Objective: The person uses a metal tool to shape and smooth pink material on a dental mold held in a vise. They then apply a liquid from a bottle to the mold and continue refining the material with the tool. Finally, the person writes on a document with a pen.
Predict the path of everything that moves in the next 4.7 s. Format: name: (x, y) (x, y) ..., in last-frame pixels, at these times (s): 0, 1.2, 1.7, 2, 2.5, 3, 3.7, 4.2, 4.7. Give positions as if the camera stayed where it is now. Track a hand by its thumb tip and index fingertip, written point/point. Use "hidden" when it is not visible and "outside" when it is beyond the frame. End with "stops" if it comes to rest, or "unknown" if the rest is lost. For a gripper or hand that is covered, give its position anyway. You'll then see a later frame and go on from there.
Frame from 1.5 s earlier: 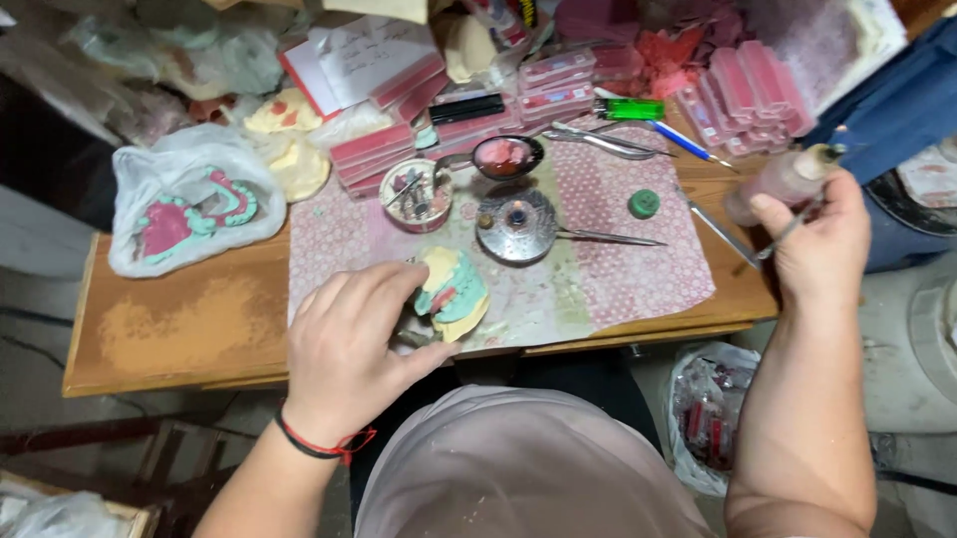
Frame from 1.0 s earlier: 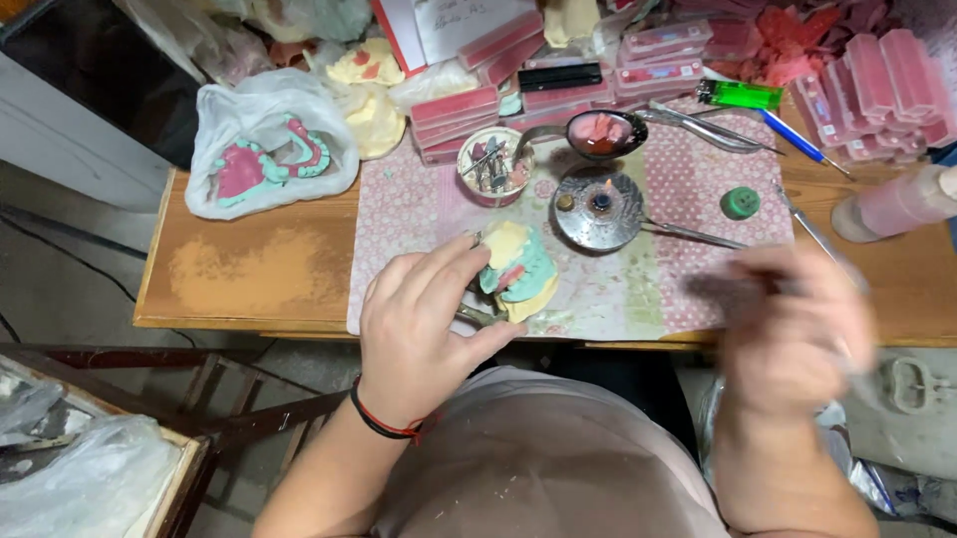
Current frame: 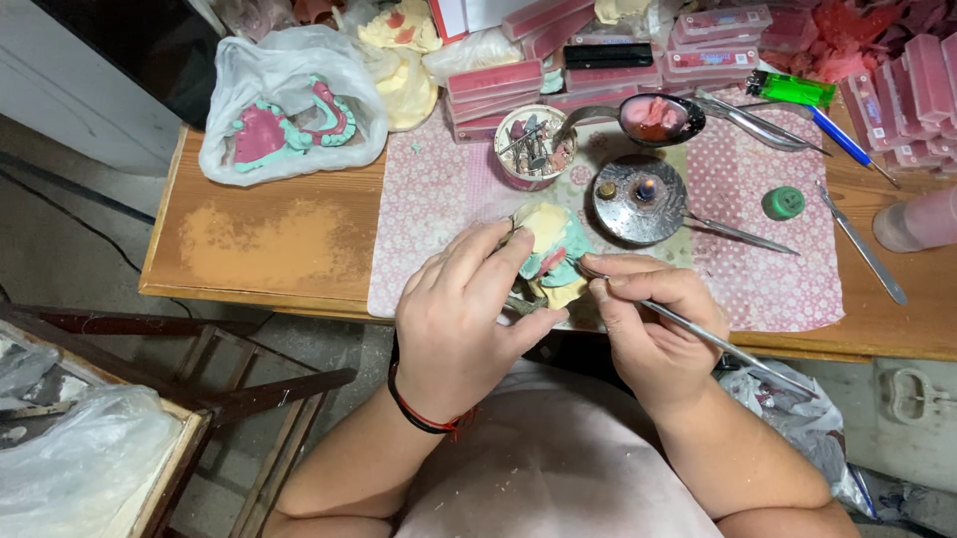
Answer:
long thin metal wax carving tool: (691, 329) (701, 302) (704, 295) (701, 302) (695, 328) (697, 315) (693, 326) (698, 309) (713, 270)
right hand: (599, 286)/(615, 291) (604, 274)/(618, 280) (604, 273)/(618, 278) (612, 277)/(623, 283) (610, 284)/(608, 295) (612, 277)/(615, 285) (610, 280)/(604, 291) (611, 272)/(614, 281) (611, 262)/(631, 263)

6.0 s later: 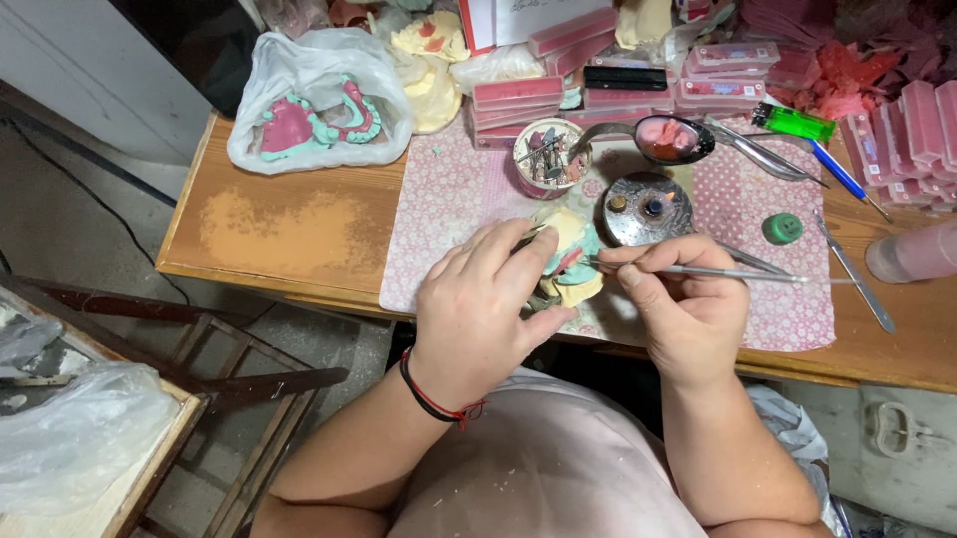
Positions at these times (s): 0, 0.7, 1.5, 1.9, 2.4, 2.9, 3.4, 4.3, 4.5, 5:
long thin metal wax carving tool: (716, 272) (699, 321) (701, 328) (702, 323) (715, 295) (708, 252) (704, 249) (723, 253) (781, 248) (868, 92)
right hand: (628, 268)/(646, 269) (610, 285)/(627, 292) (618, 292)/(618, 295) (617, 282)/(617, 292) (621, 271)/(627, 279) (628, 260)/(650, 254) (631, 262)/(658, 251) (647, 264)/(671, 256) (691, 250)/(719, 244) (760, 131)/(776, 119)

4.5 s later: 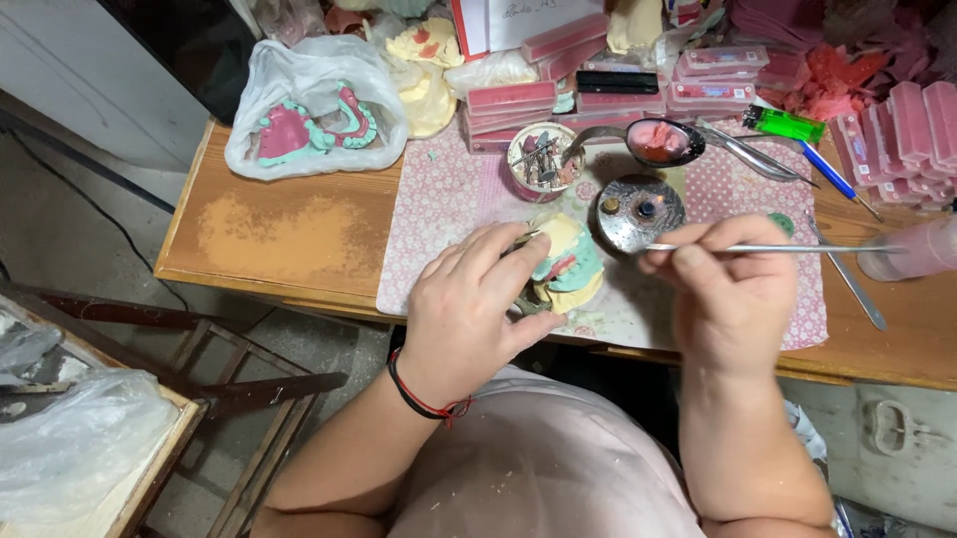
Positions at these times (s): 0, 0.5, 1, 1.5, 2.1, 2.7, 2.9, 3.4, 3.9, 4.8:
dental molds on hinged metal articulator: (559, 267) (554, 273) (555, 273) (542, 277) (442, 215) (459, 225) (468, 234) (597, 307) (612, 306) (599, 331)
long thin metal wax carving tool: (770, 248) (852, 95) (908, 84) (757, 198) stops
left hand: (567, 315)/(544, 247) (556, 314)/(538, 251) (557, 313)/(536, 247) (546, 317)/(509, 244) (468, 265)/(363, 196) (481, 275)/(406, 207) (488, 288)/(415, 214) (591, 368)/(565, 308) (570, 359)/(593, 238) (571, 395)/(529, 223)
right hand: (682, 251)/(709, 245) (748, 134)/(763, 122) (820, 120)/(846, 100) (769, 210)/(767, 182) (449, 355)/(469, 270) (805, 379)/(919, 343) (930, 425)/(927, 471) (619, 419)/(637, 265) (639, 356)/(622, 278) (707, 416)/(687, 268)

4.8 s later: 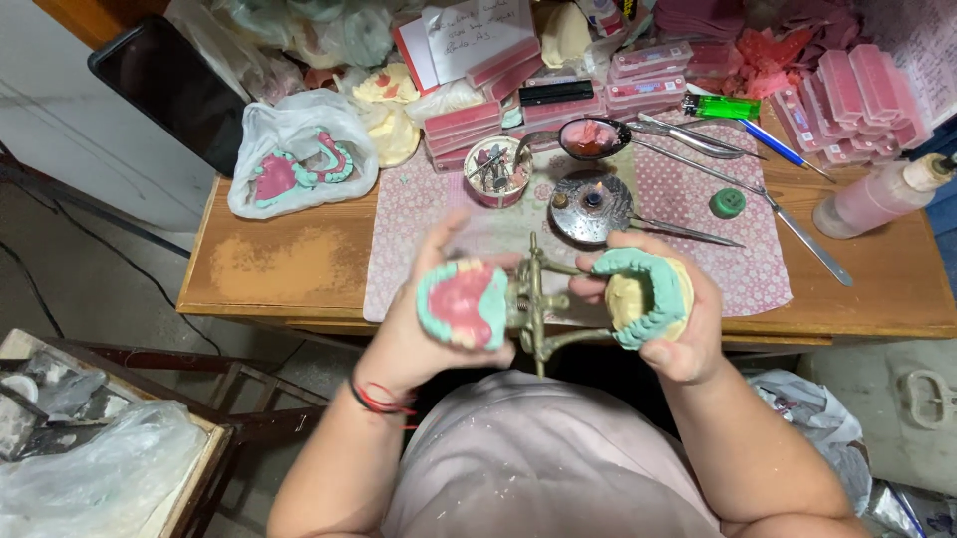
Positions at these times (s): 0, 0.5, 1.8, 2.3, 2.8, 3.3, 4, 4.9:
dental molds on hinged metal articulator: (541, 303) (539, 384) (432, 199) (426, 201) (419, 210) (418, 194) (417, 204) (406, 209)
plastic nozzle bottle of pink liquid: (879, 196) (879, 196) (530, 299) (536, 293) (537, 304) (521, 302) (540, 291) (540, 311)
left hand: (521, 363)/(472, 218) (530, 398)/(582, 424) (459, 197)/(444, 172) (453, 203)/(437, 175) (449, 213)/(443, 189) (448, 194)/(439, 179) (442, 196)/(446, 171) (418, 209)/(431, 172)
right hand: (640, 365)/(618, 239) (646, 381)/(559, 278) (507, 334)/(536, 272) (519, 325)/(546, 273) (520, 335)/(547, 284) (503, 321)/(533, 277) (525, 326)/(553, 263) (529, 349)/(554, 287)

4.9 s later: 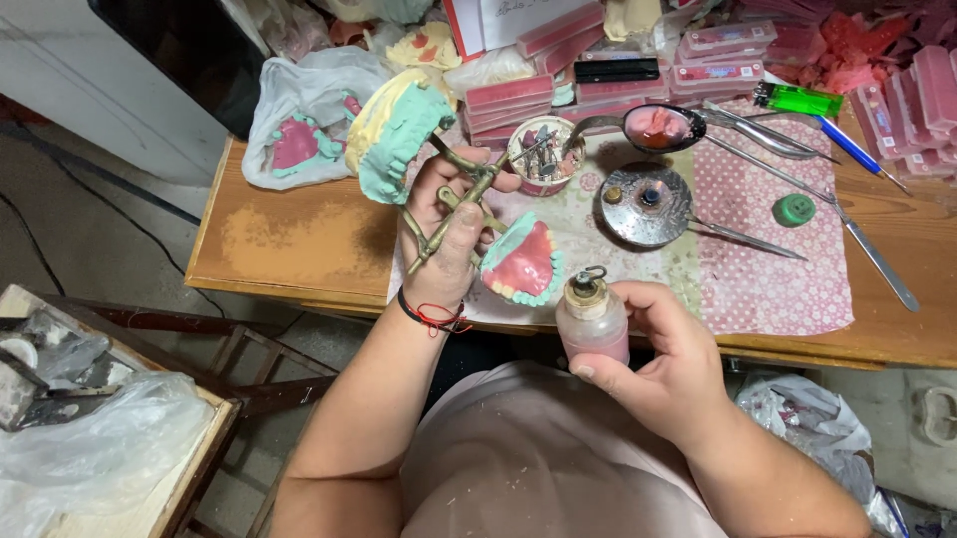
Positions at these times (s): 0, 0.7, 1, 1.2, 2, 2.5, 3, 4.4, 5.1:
plastic nozzle bottle of pink liquid: (592, 323) (597, 311) (595, 308) (596, 315) (598, 302) (596, 304) (584, 299) (547, 295) (575, 281)
left hand: (473, 204)/(484, 159) (474, 200)/(485, 157) (477, 196)/(485, 157) (474, 190)/(485, 156) (478, 184)/(494, 163) (481, 186)/(501, 168) (478, 194)/(510, 176) (433, 184)/(496, 178) (479, 186)/(504, 178)
right hand: (575, 363)/(608, 297) (569, 339)/(615, 282) (570, 332)/(610, 282) (570, 348)/(611, 286) (574, 328)/(609, 271) (577, 331)/(607, 276) (561, 331)/(593, 265) (536, 333)/(563, 271) (555, 322)/(593, 246)

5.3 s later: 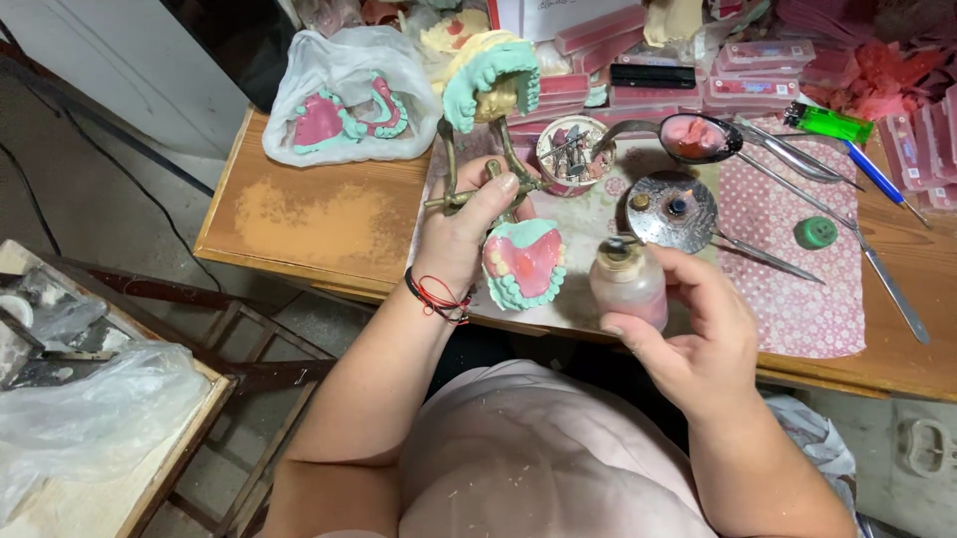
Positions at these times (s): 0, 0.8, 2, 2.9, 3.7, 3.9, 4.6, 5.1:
dental molds on hinged metal articulator: (493, 182) (489, 181) (470, 181) (497, 199) (468, 250) (466, 250) (466, 246) (466, 237)
plastic nozzle bottle of pink liquid: (628, 285) (643, 302) (619, 306) (715, 293) (614, 291) (612, 305) (626, 292) (632, 303)
left hand: (514, 179)/(531, 175) (516, 176)/(526, 156) (495, 203)/(485, 113) (475, 270)/(467, 147) (502, 261)/(464, 183) (499, 259)/(460, 183) stops
right hand: (597, 317)/(647, 250) (617, 336)/(663, 261) (594, 339)/(637, 267) (690, 331)/(739, 263) (590, 325)/(637, 256) (588, 339)/(630, 271) (602, 324)/(650, 256) (610, 333)/(658, 270)

